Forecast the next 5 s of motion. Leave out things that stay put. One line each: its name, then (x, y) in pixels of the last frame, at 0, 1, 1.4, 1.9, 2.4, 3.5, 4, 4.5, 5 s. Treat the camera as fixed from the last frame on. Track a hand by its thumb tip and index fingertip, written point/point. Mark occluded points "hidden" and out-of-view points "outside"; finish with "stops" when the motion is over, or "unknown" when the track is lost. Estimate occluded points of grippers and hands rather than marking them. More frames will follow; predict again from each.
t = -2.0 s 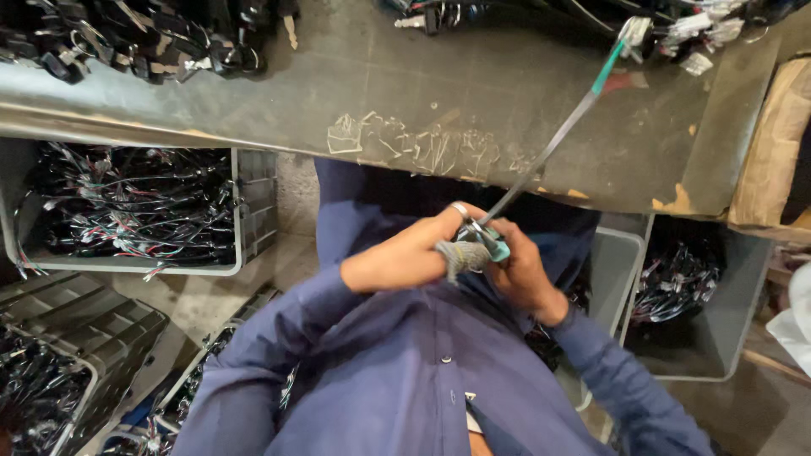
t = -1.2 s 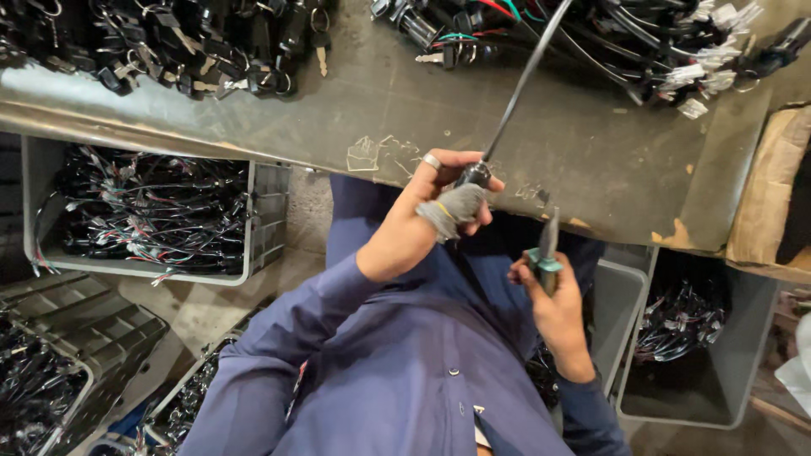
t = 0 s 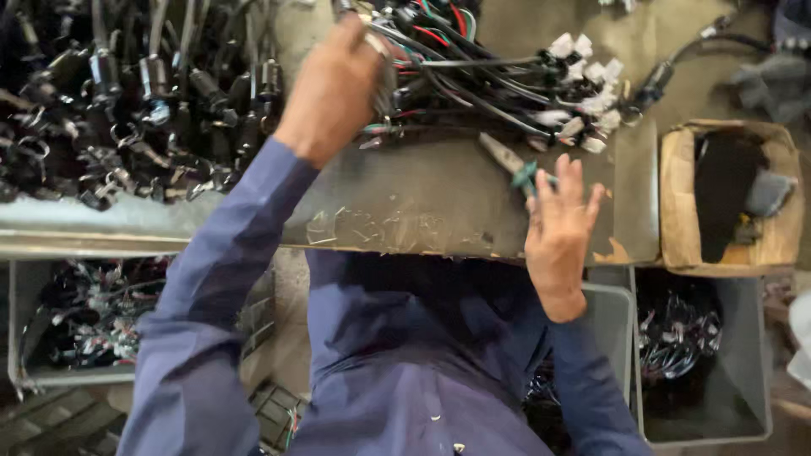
black ignition switch with cable: hidden (548, 262) (542, 263) (532, 261) (523, 285) (475, 242) (499, 255) (504, 266) (508, 243)
left hand: (378, 93)/(384, 59) (472, 305)/(476, 289) (460, 301)/(468, 280) (456, 304)/(463, 293) (451, 310)/(455, 274) (427, 273)/(431, 267) (448, 306)/(454, 253) (465, 303)/(470, 260) (447, 276)/(458, 264)
right hand: (508, 244)/(518, 211) (739, 218)/(684, 240) (685, 214)/(632, 195) (472, 301)/(468, 287) (455, 292)/(464, 288) (459, 300)/(444, 276) (439, 332)/(442, 290) (475, 314)/(469, 297) (473, 289)/(482, 247)

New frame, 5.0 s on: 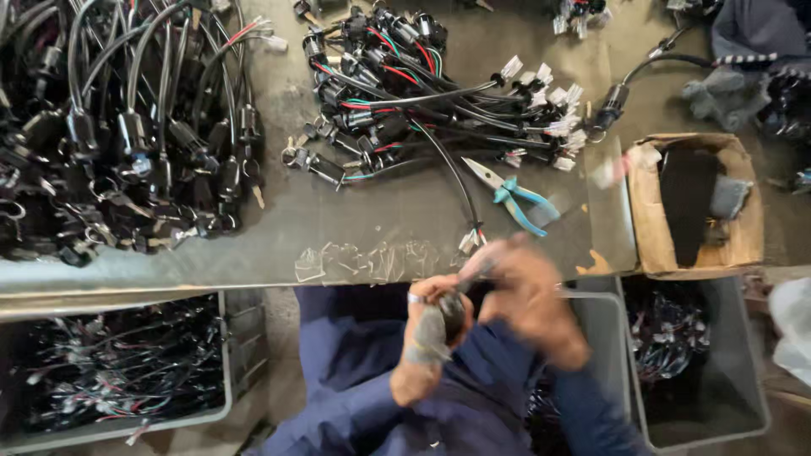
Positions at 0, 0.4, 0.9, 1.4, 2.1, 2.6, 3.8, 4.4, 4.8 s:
teal-handled needle-nose pliers: (508, 193) (522, 289) (477, 304) (469, 297) (468, 308) (460, 320) (454, 316) (465, 223) (470, 216)
black ignition switch with cable: (494, 260) (460, 219) (498, 284) (449, 241) (443, 248) (443, 244) (437, 248) hidden hidden
black ignition switch with cable: hidden hidden hidden hidden hidden hidden hidden (401, 110) (466, 169)
left hand: (439, 298)/(448, 285) (416, 262)/(435, 261) (447, 319)/(449, 282) (432, 308)/(428, 285) (432, 309)/(427, 299) (404, 310)/(399, 289) (405, 335)/(399, 277) (315, 142)/(327, 105) (412, 247)/(419, 218)
right hand: (466, 310)/(470, 268) (491, 313)/(498, 293) (479, 310)/(466, 284) (487, 315)/(470, 281) (486, 328)/(461, 298) (460, 328)/(459, 311) (444, 325)/(449, 312) (479, 231)/(483, 208) (527, 193)/(480, 167)

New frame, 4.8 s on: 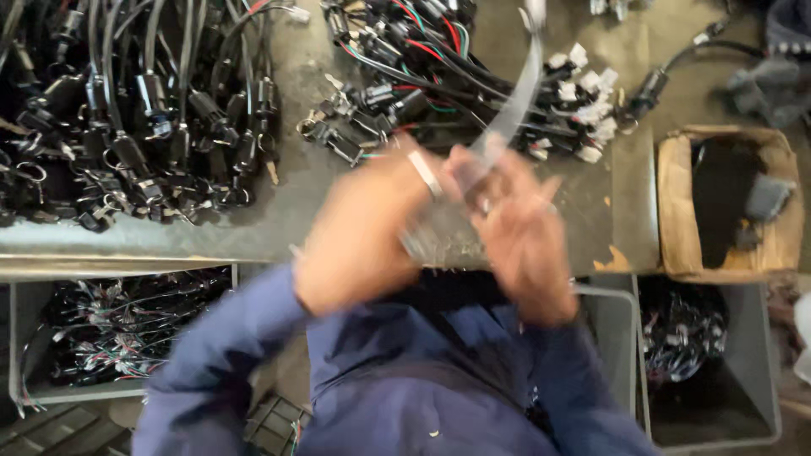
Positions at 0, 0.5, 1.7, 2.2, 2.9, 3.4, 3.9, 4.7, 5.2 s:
teal-handled needle-nose pliers: (487, 201) (493, 192) (493, 192) (493, 192) (493, 192) (493, 192) (539, 231) (459, 314) (476, 302)
black ignition switch with cable: (488, 149) (561, 279) (510, 278) (506, 286) (515, 259) (517, 265) (454, 191) (493, 239) (504, 289)
left hand: (425, 229)/(435, 199) (493, 335)/(499, 310) (452, 304)/(452, 267) (454, 299)/(457, 267) (446, 295)/(446, 256) (454, 289)/(459, 272) (404, 253)/(414, 246) (417, 275)/(426, 257) (430, 324)/(432, 279)
right hand: (552, 179)/(502, 149) (664, 232)/(620, 248) (466, 283)/(471, 273) (452, 301)/(455, 295) (457, 317)/(452, 288) (468, 319)/(466, 283) (533, 239)/(530, 207) (472, 352)/(447, 294) (472, 308)/(461, 289)

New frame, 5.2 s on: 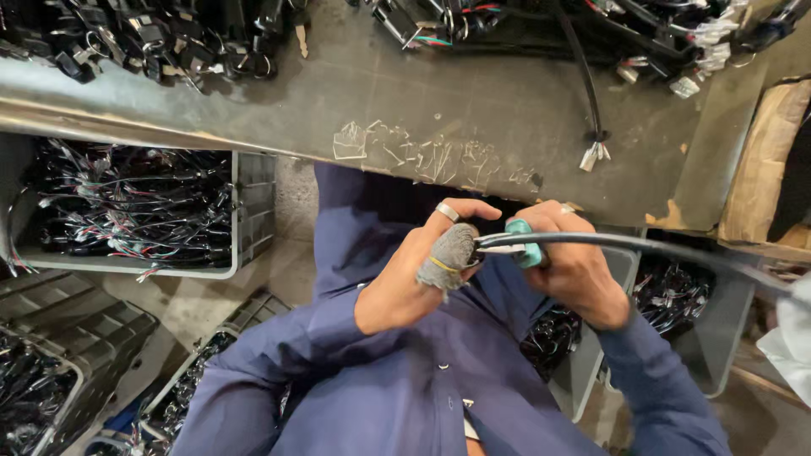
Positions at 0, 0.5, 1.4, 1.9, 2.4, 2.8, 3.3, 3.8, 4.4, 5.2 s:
teal-handled needle-nose pliers: (522, 244) (506, 234) (496, 242) (487, 243) (485, 250) (496, 246) (546, 157) (654, 93) stops
black ignition switch with cable: (577, 238) (521, 162) (521, 163) (521, 157) (555, 192) (521, 161) hidden hidden hidden hidden
black ignition switch with cable: hidden hidden hidden hidden hidden hidden hidden hidden (618, 237) (601, 201)
left hand: (477, 260)/(491, 212) (476, 230)/(466, 219) (446, 226)/(447, 196) (442, 236)/(447, 196) (486, 269)/(506, 237) (440, 250)/(450, 176) (273, 60)/outside (435, 39)/outside (529, 278)/(540, 255) (507, 255)/(512, 236)
right hand: (516, 250)/(514, 227) (526, 250)/(516, 216) (500, 252)/(503, 234) (479, 260)/(485, 236) (454, 262)/(461, 231) (481, 257)/(486, 238) (533, 193)/(567, 163) (587, 191)/(569, 139) (810, 183)/(729, 211) (567, 216)/(535, 213)

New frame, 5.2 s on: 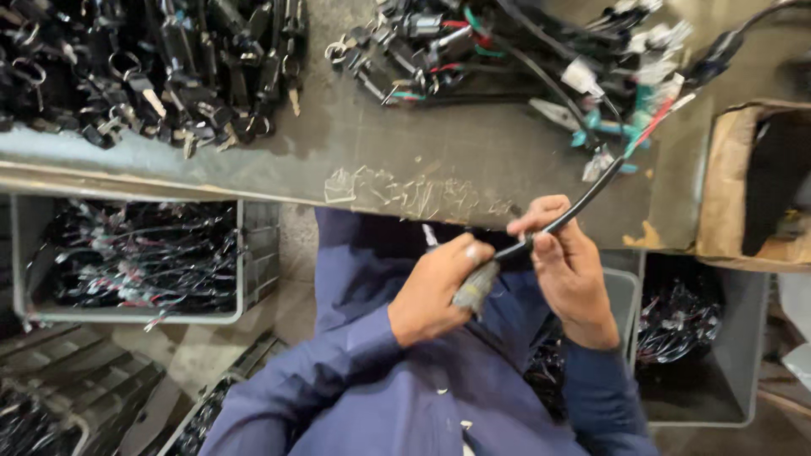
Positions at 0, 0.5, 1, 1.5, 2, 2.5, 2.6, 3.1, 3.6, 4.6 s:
teal-handled needle-nose pliers: (585, 127) (585, 127) (585, 127) (585, 127) (585, 127) (585, 127) (585, 127) (585, 127) (585, 127) (503, 265)
black ignition switch with cable: (564, 218) (556, 236) (578, 250) (579, 244) (580, 251) (557, 180) (550, 180) (534, 214) (557, 223) (543, 237)
left hand: (488, 276)/(490, 257) (468, 268)/(467, 234) (477, 267)/(481, 232) (488, 271)/(497, 239) (491, 270)/(500, 234) (476, 243)/(471, 220) (470, 233)/(471, 217) (498, 255)/(492, 214) (497, 249)/(495, 218) (464, 248)/(481, 229)
right hand: (531, 234)/(505, 234) (481, 255)/(503, 229) (496, 257)/(516, 217) (506, 264)/(521, 232) (509, 260)/(531, 229) (509, 265)/(516, 232) (486, 267)/(489, 230) (482, 270)/(480, 243) (502, 300)/(507, 232) (512, 289)/(499, 246)

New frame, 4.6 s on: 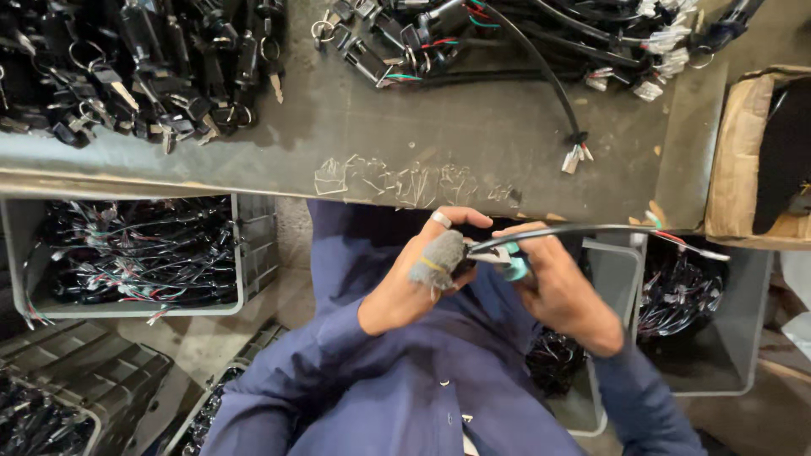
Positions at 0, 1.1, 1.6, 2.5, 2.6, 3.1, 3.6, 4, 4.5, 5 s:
teal-handled needle-nose pliers: (509, 260) (489, 258) (480, 268) (476, 271) (475, 272) (505, 260) (590, 114) (547, 170) (531, 141) (531, 141)
black ignition switch with cable: (551, 231) (501, 182) (496, 179) (508, 210) (519, 222) (309, 200) hidden hidden hidden hidden
black ignition switch with cable: hidden hidden hidden hidden hidden hidden hidden hidden outside (540, 245)
bunch of wired ignition switches with white connectors: (507, 38) (507, 38) (507, 38) (507, 38) (507, 38) (507, 38) (538, 24) (518, 73) (499, 62) (499, 62)
left hand: (468, 242)/(486, 222) (453, 254)/(444, 239) (434, 254)/(433, 223) (462, 278)/(472, 248) (461, 290)/(484, 259) (321, 206)/(308, 179) (561, 38)/outside (519, 68)/(589, 33) (405, 10)/outside (503, 279)/(513, 255)
right hand: (517, 281)/(504, 237) (503, 272)/(489, 243) (480, 286)/(481, 259) (464, 281)/(462, 259) (459, 282)/(459, 259) (498, 251)/(499, 231) (588, 144)/(615, 96) (553, 201)/(566, 168) (538, 173)/(544, 158) (742, 223)/(651, 243)

